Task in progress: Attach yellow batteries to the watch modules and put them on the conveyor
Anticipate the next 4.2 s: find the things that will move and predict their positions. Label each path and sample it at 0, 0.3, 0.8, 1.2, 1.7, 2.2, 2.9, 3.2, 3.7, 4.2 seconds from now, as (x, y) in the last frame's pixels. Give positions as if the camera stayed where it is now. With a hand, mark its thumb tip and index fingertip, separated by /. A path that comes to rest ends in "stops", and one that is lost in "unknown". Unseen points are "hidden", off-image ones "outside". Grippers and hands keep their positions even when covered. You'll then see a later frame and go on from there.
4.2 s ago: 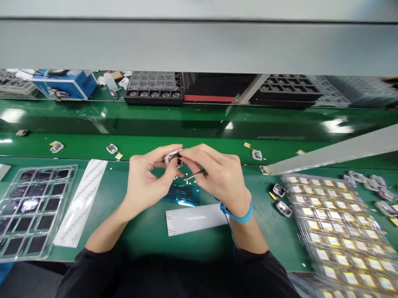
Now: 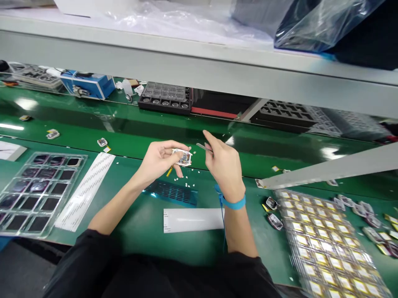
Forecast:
white watch module with yellow battery: (182, 157) (183, 160) (184, 166) (183, 165) (189, 173) (185, 177) (162, 228) (159, 228) (158, 226) (175, 227)
metal tweezers: (204, 147) (204, 157) (204, 180) (197, 188) (205, 182) (215, 175) (189, 215) (186, 219) (191, 217) (202, 215)
left hand: (190, 157)/(189, 153) (190, 158)/(188, 150) (194, 160)/(190, 155) (187, 163)/(192, 160) (187, 169)/(190, 172) (195, 179)/(198, 167) (163, 229)/(168, 227) (161, 230)/(166, 228) (162, 225)/(164, 223) (184, 239)/(183, 221)
right hand: (208, 147)/(199, 135) (195, 155)/(185, 149) (205, 160)/(190, 158) (198, 166)/(188, 153) (196, 165)/(181, 163) (194, 167)/(174, 174) (180, 213)/(175, 218) (178, 217)/(175, 226) (186, 213)/(181, 221) (192, 212)/(184, 220)

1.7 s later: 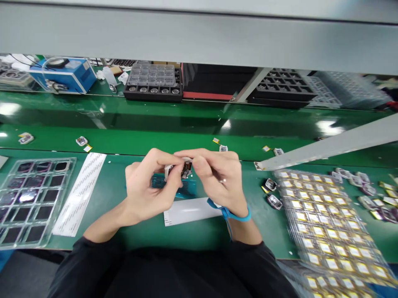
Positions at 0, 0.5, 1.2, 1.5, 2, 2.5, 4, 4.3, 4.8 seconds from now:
white watch module with yellow battery: (180, 169) (175, 175) (163, 223) (161, 223) (158, 221) (175, 222) (164, 193) (162, 191) (180, 206)
metal tweezers: (199, 177) (209, 169) (189, 207) (186, 212) (191, 209) (201, 209) (211, 201) (212, 201) (207, 202)
left hand: (178, 164)/(181, 168) (187, 176)/(188, 163) (165, 223)/(170, 221) (162, 225)/(168, 222) (162, 220)/(164, 218) (185, 234)/(182, 215) (163, 194)/(165, 193) (160, 190)/(162, 190) (181, 205)/(185, 209)
right hand: (188, 159)/(171, 158) (183, 164)/(164, 171) (179, 206)/(175, 211) (178, 210)/(176, 219) (186, 206)/(181, 214) (190, 206)/(183, 215) (206, 199)/(199, 198) (205, 200)/(197, 197) (201, 202)/(194, 198)

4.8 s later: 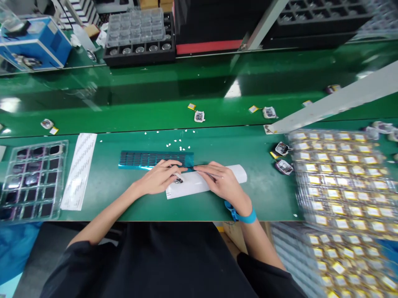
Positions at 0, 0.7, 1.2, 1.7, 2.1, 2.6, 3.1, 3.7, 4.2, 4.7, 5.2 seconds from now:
white watch module with yellow battery: (177, 179) (177, 185) (153, 154) (153, 154) (153, 156) (154, 158) (155, 155) (151, 154) (151, 156) (152, 158) (151, 159)
metal tweezers: (205, 172) (212, 166) (181, 176) (176, 178) (175, 180) (177, 176) (177, 172) (179, 171) (179, 169) (175, 170) (174, 181)
left hand: (178, 178)/(184, 181) (177, 177)/(187, 175) (156, 149)/(159, 152) (155, 153)/(151, 153) (157, 157)/(148, 158) (160, 157)/(151, 158) (162, 153)/(157, 152) (158, 152)/(152, 153) (157, 155)/(150, 157) (158, 157)/(151, 159) (157, 158)/(149, 162)
right hand: (198, 172)/(191, 170) (202, 158)/(190, 154) (174, 170)/(159, 166) (168, 172)/(157, 170) (169, 175)/(154, 172) (172, 173)/(156, 165) (171, 170)/(159, 161) (170, 168)/(157, 163) (168, 167)/(157, 162) (167, 168)/(158, 164) (170, 175)/(157, 168)

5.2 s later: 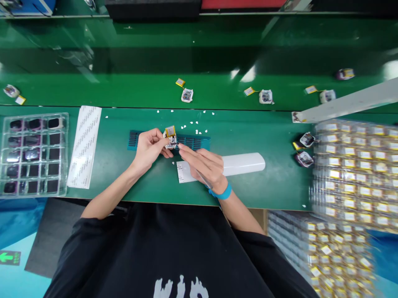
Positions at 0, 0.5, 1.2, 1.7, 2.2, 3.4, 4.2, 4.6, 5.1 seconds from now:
white watch module with yellow battery: (170, 140) (172, 140) (173, 140) (176, 136) (176, 137) (128, 97) stops
white watch module with yellow battery: (187, 95) (187, 95) (187, 95) (187, 95) (187, 95) (162, 100) (190, 146) (183, 147) (187, 149)
metal tweezers: (194, 166) (193, 166) (194, 169) (204, 162) (203, 161) (224, 137) (200, 157) (193, 161) (204, 150)
left hand: (174, 139)/(165, 144) (175, 139)/(166, 144) (180, 138)/(167, 143) (179, 136)/(173, 130) (180, 137)/(174, 130) (162, 103)/(167, 94) (195, 144)/(189, 137) (192, 146)/(187, 141) (195, 149)/(191, 146)
right hand: (187, 159)/(178, 151) (184, 159)/(171, 156) (184, 158)/(174, 154) (191, 154)/(181, 148) (190, 153)/(182, 146) (213, 137)/(199, 137) (190, 147)/(191, 143) (191, 148)/(184, 147) (194, 145)/(190, 145)

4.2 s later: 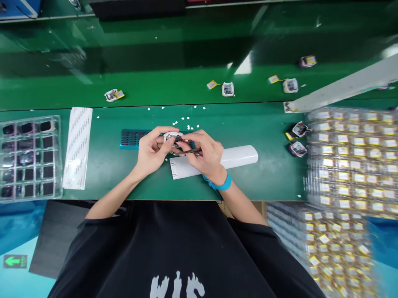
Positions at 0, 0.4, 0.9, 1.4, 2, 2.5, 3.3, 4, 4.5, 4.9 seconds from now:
white watch module with yellow battery: (173, 140) (167, 142) (171, 144) (171, 146) (172, 146) (171, 146) (166, 169) (163, 166) (163, 165) (174, 174)
metal tweezers: (190, 152) (183, 156) (193, 145) (189, 150) (183, 157) (192, 150) (204, 155) (195, 153) (201, 152) (211, 158)
left hand: (182, 138)/(178, 132) (179, 141)/(176, 137) (184, 144)/(181, 141) (183, 147)/(180, 143) (179, 146)/(170, 139) (175, 143)/(170, 143) (169, 169)/(172, 169) (168, 167)/(169, 167) (167, 165)/(169, 165) (185, 177)/(184, 162)
right hand: (180, 143)/(180, 138) (180, 143)/(173, 143) (183, 141)/(180, 140) (195, 136)/(183, 131) (191, 143)/(174, 139) (181, 143)/(169, 139) (196, 148)/(191, 166) (186, 149)/(190, 168) (193, 146)/(197, 167) (205, 151)/(187, 163)

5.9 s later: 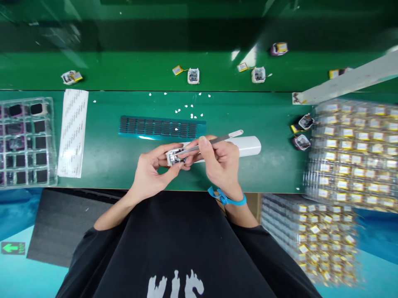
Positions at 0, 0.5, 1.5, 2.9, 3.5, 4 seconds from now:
white watch module with yellow battery: (176, 156) (175, 155) (188, 138) (162, 117) (163, 118) (163, 115)
metal tweezers: (210, 142) (209, 143) (212, 132) (187, 150) (188, 150) (193, 147)
left hand: (186, 165)/(186, 148) (179, 156)/(182, 146) (184, 139)/(191, 139) (167, 119)/(157, 124) (168, 119)/(158, 125) (172, 114)/(162, 120)
right hand: (197, 137)/(181, 152) (196, 140)/(180, 154) (201, 129)/(194, 126) (175, 143)/(167, 143) (178, 142)/(167, 140) (182, 140)/(170, 132)

